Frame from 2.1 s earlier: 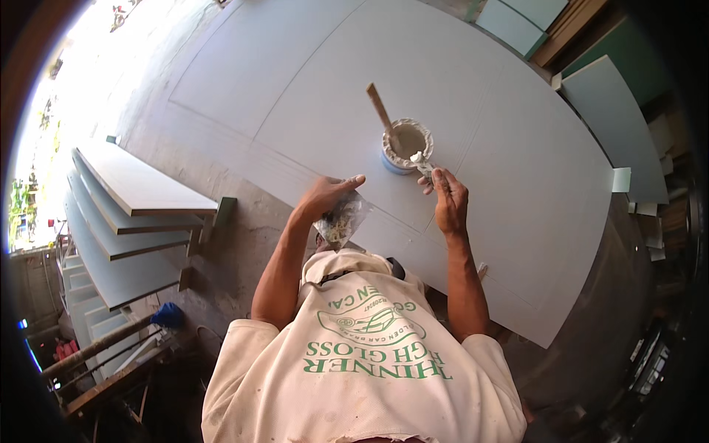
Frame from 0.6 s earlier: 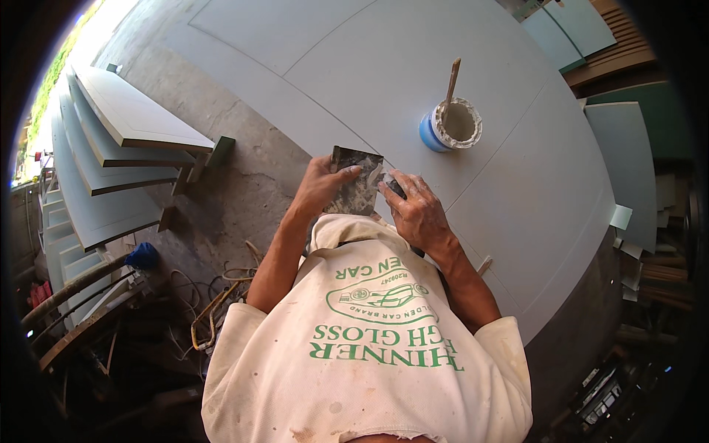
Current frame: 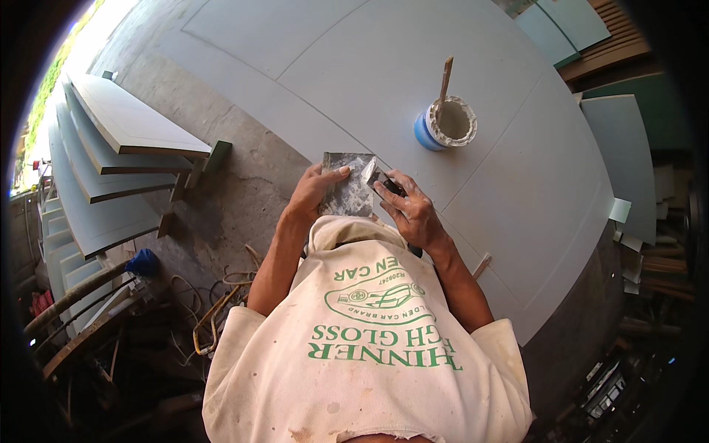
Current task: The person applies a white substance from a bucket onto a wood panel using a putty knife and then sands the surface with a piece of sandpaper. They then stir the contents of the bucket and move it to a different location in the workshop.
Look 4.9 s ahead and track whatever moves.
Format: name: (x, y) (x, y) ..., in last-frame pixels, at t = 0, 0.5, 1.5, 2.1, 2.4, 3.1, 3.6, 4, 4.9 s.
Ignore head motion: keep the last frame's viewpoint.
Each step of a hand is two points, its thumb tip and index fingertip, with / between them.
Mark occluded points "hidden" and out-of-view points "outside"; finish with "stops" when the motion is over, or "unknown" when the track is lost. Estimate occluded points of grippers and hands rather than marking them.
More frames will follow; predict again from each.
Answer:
wide metal scraper plate: (349, 184) (350, 185) (333, 170) (238, 109) (229, 84) (295, 129) (308, 136) (312, 139) (299, 132)
small putty knife: (383, 182) (387, 178) (365, 169) (471, 246) (221, 156) (344, 153) (361, 157) (355, 159) (335, 150)
left hand: (347, 170)/(352, 167) (355, 173)/(354, 172) (332, 155)/(337, 155) (235, 96)/(245, 95) (222, 71)/(233, 68) (300, 119)/(307, 122) (315, 125)/(320, 130) (320, 128)/(329, 131) (303, 118)/(310, 120)
right hand: (385, 205)/(376, 187) (395, 203)/(386, 182) (359, 198)/(357, 174) (466, 238)/(475, 241) (218, 162)/(213, 157) (332, 171)/(337, 150) (350, 173)/(358, 152) (362, 165)/(357, 153) (329, 172)/(331, 150)

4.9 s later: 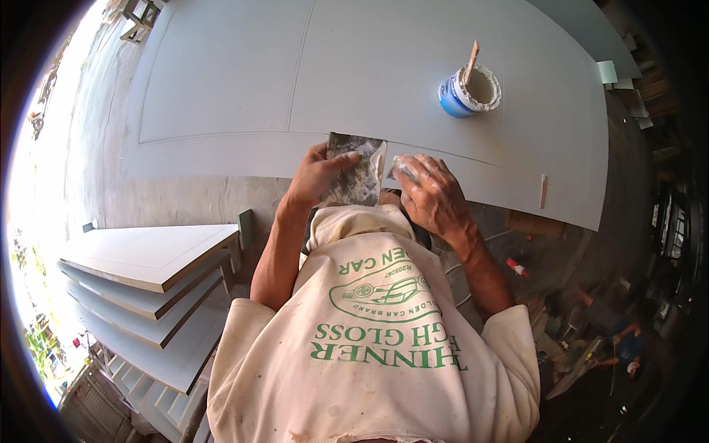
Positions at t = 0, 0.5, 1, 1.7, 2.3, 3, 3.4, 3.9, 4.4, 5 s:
wide metal scraper plate: (356, 169) (251, 202) (253, 214) (252, 212) (254, 199) (266, 207) (256, 195) (268, 195) (267, 195) (290, 179)
small putty knife: (402, 168) (352, 141) (340, 147) (375, 134) (386, 171) (288, 205) (360, 146) (380, 151) (411, 143) (338, 168)
left hand: (353, 155)/(357, 153) (240, 193)/(246, 189) (242, 203)/(247, 200) (242, 202)/(248, 198) (246, 188)/(252, 184) (261, 192)/(268, 189) (249, 183)/(255, 179) (261, 184)/(266, 182) (260, 184)/(265, 181) (286, 164)/(292, 163)
right hand: (408, 190)/(399, 170) (357, 148)/(355, 137) (345, 155)/(343, 143) (373, 139)/(373, 135) (384, 177)/(385, 166) (312, 221)/(288, 215) (367, 158)/(361, 144) (383, 160)/(381, 148) (405, 148)/(408, 142) (354, 180)/(339, 169)

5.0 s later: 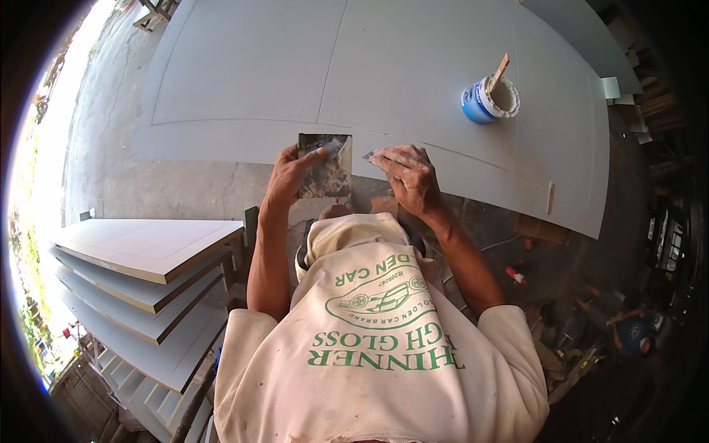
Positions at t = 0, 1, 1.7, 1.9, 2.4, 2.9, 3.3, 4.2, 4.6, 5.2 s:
wide metal scraper plate: (325, 166) (331, 174) (327, 173) (323, 175) (323, 168) (335, 172) (379, 181) (445, 172) (439, 167) (364, 162)
small putty knife: (376, 157) (438, 150) (443, 163) (465, 153) (452, 155) (437, 156) (421, 146) (477, 164) (470, 163) (453, 162)
left hand: (323, 150)/(326, 151) (329, 158)/(332, 159) (325, 158)/(327, 160) (321, 160)/(322, 162) (321, 155)/(322, 157) (331, 159)/(334, 159) (379, 166)/(386, 158) (441, 159)/(441, 155) (439, 153)/(437, 152) (362, 148)/(363, 148)
right hand: (390, 169)/(377, 158) (439, 162)/(438, 148) (450, 170)/(449, 157) (458, 160)/(458, 153) (448, 165)/(450, 153) (438, 163)/(439, 150) (429, 146)/(425, 142) (483, 183)/(476, 170) (479, 179)/(473, 165) (456, 173)/(454, 162)

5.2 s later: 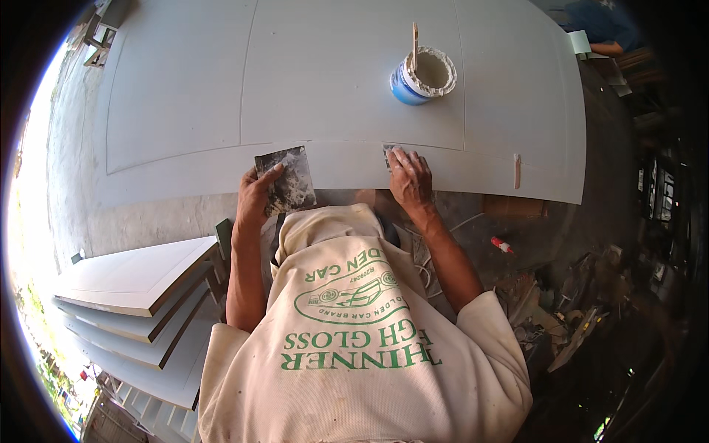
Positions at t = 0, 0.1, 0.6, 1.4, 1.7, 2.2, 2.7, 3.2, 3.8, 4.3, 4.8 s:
wide metal scraper plate: (286, 179) (283, 181) (370, 188) (375, 164) (335, 198) (322, 257) (325, 272) (323, 266) (331, 255) (340, 238) (338, 237)
small putty knife: (391, 154) (392, 161) (393, 136) (363, 132) (310, 170) (292, 246) (295, 264) (294, 258) (300, 245) (310, 224) (310, 221)
short flat wooden stick: (517, 171) (517, 171) (517, 171) (509, 165) (507, 162) (304, 137) (277, 144) (277, 144) (331, 142) (415, 145) (417, 148)
left hand: (280, 166)/(283, 165) (278, 166)/(282, 165) (369, 172)/(376, 162) (367, 153)/(371, 149) (319, 190)/(324, 183) (308, 257)/(308, 250) (311, 275)/(310, 268) (309, 269)/(309, 259) (316, 256)/(317, 247) (325, 238)/(327, 231) (324, 237)/(327, 230)
right hand: (397, 166)/(392, 154) (399, 166)/(394, 154) (399, 146)/(396, 145) (512, 169)/(515, 168) (503, 163)/(507, 161) (315, 133)/(315, 127) (288, 137)/(295, 132) (290, 137)/(297, 133) (346, 137)/(347, 131) (425, 145)/(419, 136) (424, 146)/(421, 139)

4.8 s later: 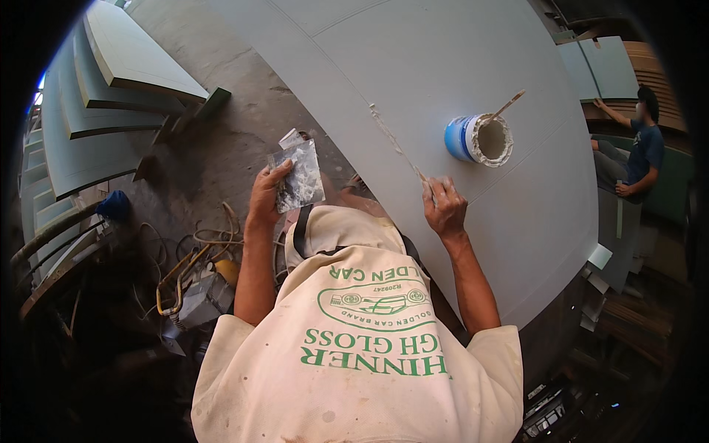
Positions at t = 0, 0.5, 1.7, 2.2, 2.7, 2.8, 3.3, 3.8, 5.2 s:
wide metal scraper plate: (296, 176) (258, 196) (271, 188) (296, 181) (311, 176) (313, 172) (276, 190) (286, 181) (352, 188)
small putty knife: (291, 141) (245, 169) (259, 155) (289, 145) (308, 135) (311, 132) (266, 156) (279, 143) (391, 135)
short flat wooden stick: (423, 179) (341, 64) (371, 102) (417, 172) (436, 193) (418, 166) (371, 102) (381, 117) hidden
left hand: (287, 163)/(295, 162) (246, 187)/(252, 181) (259, 178)/(266, 172) (286, 167)/(294, 163) (302, 159)/(310, 158) (304, 156)/(312, 155) (264, 177)/(271, 172) (276, 167)/(285, 163) (351, 171)/(361, 157)
right hand: (428, 186)/(431, 179) (346, 69)/(348, 60) (382, 109)/(378, 99) (428, 184)/(423, 172) (443, 204)/(442, 192) (425, 176)/(424, 164) (380, 108)/(378, 101) (395, 135)/(391, 122) (397, 146)/(391, 134)

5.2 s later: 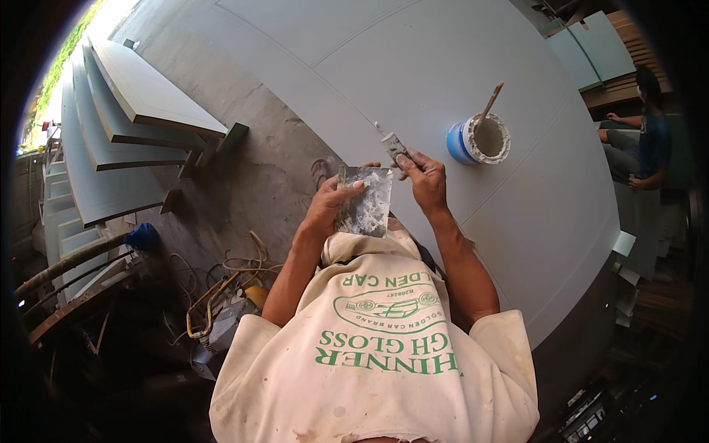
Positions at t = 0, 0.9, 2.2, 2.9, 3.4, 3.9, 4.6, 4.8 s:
wide metal scraper plate: (364, 200) (334, 190) (382, 187) (377, 170) (342, 145) (342, 138) stops
small putty knife: (395, 148) (431, 191) (449, 221) (428, 211) (419, 189) (442, 210) (419, 194) (446, 217)
left hand: (361, 184)/(370, 171) (326, 176)/(335, 162) (386, 172)/(390, 172) (386, 156)/(388, 159) (349, 130)/(353, 135) (348, 124)/(351, 129) stops
right hand: (402, 158)/(395, 148) (439, 190)/(435, 187) (452, 231)/(447, 220) (421, 218)/(426, 210) (410, 201)/(420, 190) (433, 220)/(440, 210) (413, 200)/(420, 195) (433, 226)/(444, 214)

